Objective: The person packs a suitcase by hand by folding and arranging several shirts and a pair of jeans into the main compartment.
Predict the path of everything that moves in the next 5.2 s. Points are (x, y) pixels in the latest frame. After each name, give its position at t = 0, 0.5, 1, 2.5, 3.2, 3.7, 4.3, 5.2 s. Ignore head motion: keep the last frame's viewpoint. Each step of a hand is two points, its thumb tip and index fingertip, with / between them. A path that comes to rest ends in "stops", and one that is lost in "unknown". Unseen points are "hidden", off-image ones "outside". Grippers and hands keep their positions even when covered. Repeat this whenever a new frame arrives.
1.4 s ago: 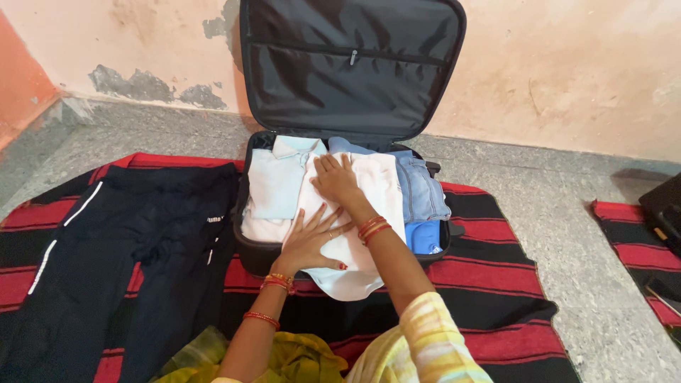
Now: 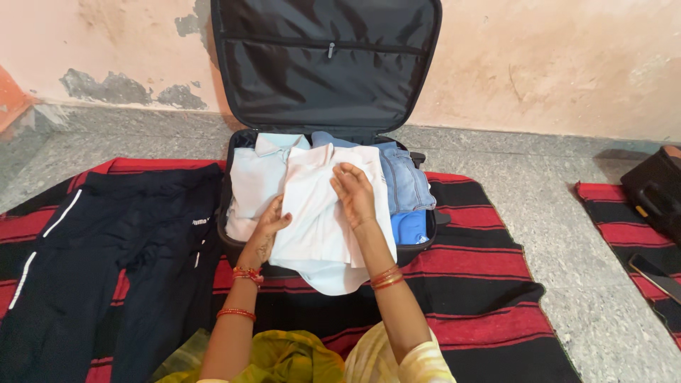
white polo shirt: (332, 211) (332, 211) (335, 212) (337, 212) (340, 231) (329, 197) stops
left hand: (296, 219)/(293, 193) (290, 210)/(288, 206) (286, 224)/(268, 210) (274, 246)/(287, 230) (274, 224)/(272, 214) (277, 187)/(276, 181) (283, 190)/(273, 174) (292, 195)/(290, 182)
right hand: (345, 180)/(344, 171) (339, 209)/(339, 183) (385, 220)/(393, 202) (392, 256)/(395, 239) (411, 251)/(413, 236) (382, 187)/(380, 188) (383, 207)/(385, 196) (374, 211)/(374, 200)

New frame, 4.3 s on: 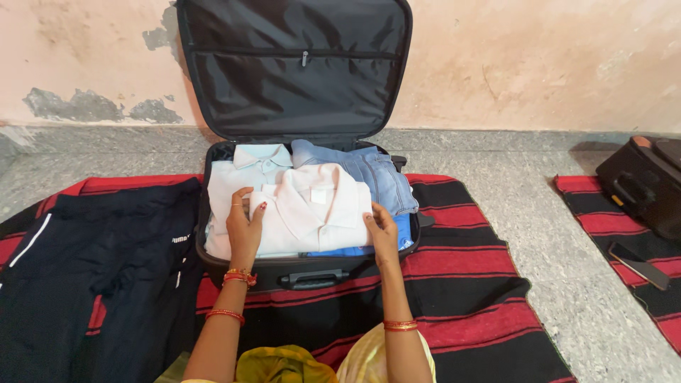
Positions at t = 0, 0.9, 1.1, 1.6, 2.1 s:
white polo shirt: (312, 211) (313, 212) (313, 213) (312, 215) (275, 217)
left hand: (263, 205)/(252, 190) (273, 209)/(270, 197) (278, 214)/(267, 196) (272, 213)/(256, 204) (235, 221)/(209, 214)
right hand: (366, 216)/(368, 204) (357, 220)/(357, 209) (357, 220)/(358, 208) (350, 225)/(358, 205) (319, 226)/(325, 209)

